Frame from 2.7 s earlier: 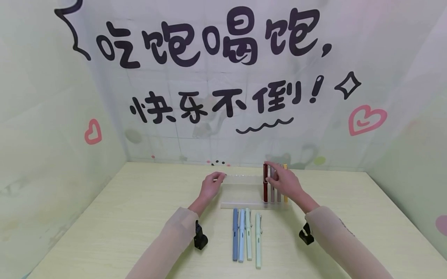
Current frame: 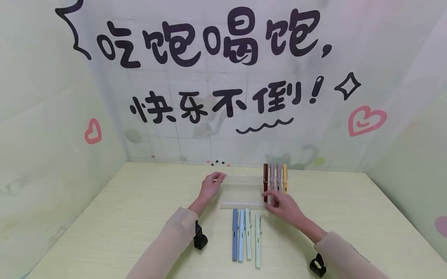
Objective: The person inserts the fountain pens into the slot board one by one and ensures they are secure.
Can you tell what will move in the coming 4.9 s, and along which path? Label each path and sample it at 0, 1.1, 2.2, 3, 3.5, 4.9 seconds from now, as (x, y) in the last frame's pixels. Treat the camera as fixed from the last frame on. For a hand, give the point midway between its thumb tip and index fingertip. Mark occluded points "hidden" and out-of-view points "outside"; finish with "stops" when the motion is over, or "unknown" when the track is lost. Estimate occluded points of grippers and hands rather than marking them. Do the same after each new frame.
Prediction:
pale mint fountain pen: (258, 241) (258, 241) (267, 243) (266, 233) (264, 223) (265, 188)
right hand: (258, 201) (250, 217) (250, 221) (250, 209) (251, 198) (257, 167)

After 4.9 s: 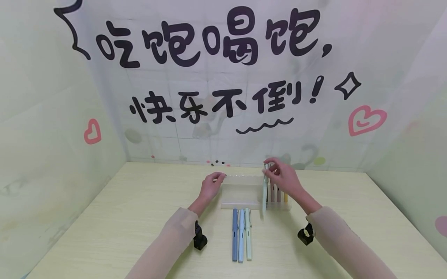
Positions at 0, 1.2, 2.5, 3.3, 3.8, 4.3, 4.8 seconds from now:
right hand: (257, 167) (256, 166) (254, 169) (253, 169) (254, 168) (251, 178) (248, 192)

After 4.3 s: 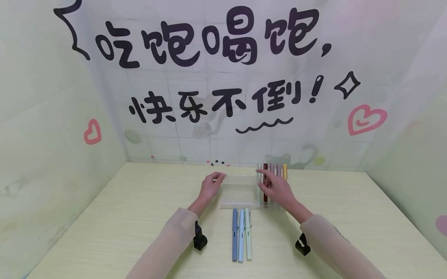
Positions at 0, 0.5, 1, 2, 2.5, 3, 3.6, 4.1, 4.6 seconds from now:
pale green fountain pen: (249, 234) (249, 234) (249, 234) (250, 235) (252, 237) (258, 237) (263, 237) (263, 229) (263, 214)
right hand: (251, 177) (248, 191) (245, 203) (241, 216) (241, 218) (241, 219) (243, 216) (245, 204) (247, 190)

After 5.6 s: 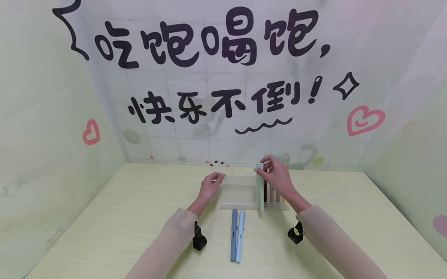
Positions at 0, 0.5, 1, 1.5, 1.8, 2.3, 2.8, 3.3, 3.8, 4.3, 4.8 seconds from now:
pale green fountain pen: (261, 189) (258, 182) (255, 182) stops
right hand: (252, 166) (252, 160) (249, 164) (246, 168) (245, 168) (246, 168) (246, 169) (246, 168) (248, 172) (247, 186) (243, 202)

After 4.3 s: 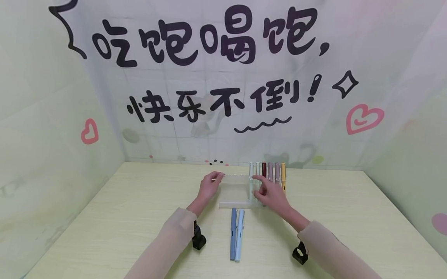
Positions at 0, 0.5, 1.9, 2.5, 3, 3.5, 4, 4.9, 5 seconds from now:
light blue fountain pen: (240, 236) (240, 236) (240, 236) (244, 238) (253, 240) (253, 237) (252, 228) (253, 203) (252, 200)
right hand: (246, 185) (242, 201) (234, 215) (236, 219) (236, 219) (237, 214) (238, 204) (241, 176) (241, 174)

